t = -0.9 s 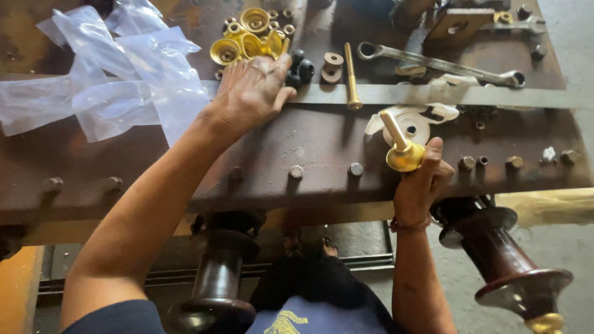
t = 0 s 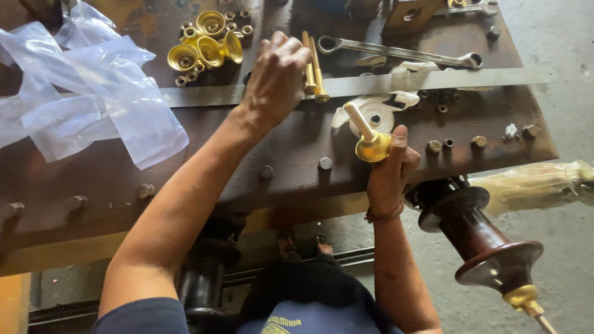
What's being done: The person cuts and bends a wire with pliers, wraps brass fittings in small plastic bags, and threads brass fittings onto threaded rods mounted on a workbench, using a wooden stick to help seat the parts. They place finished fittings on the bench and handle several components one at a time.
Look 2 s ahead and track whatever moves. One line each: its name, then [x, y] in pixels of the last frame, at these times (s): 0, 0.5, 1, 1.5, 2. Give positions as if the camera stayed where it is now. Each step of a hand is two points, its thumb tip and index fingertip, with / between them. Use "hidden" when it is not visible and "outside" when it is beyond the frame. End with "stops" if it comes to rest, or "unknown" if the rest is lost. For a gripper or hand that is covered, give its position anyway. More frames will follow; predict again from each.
long brass bolt: [308, 63] [295, 70] stops
left hand: [305, 75]/[309, 60] [296, 72]/[295, 60] [294, 77]/[294, 55] [358, 150]/[372, 132] [280, 35]/[276, 17]
right hand: [402, 135]/[378, 158] [406, 134]/[384, 156] [410, 133]/[382, 163] [393, 134]/[375, 164] [387, 131]/[374, 161]

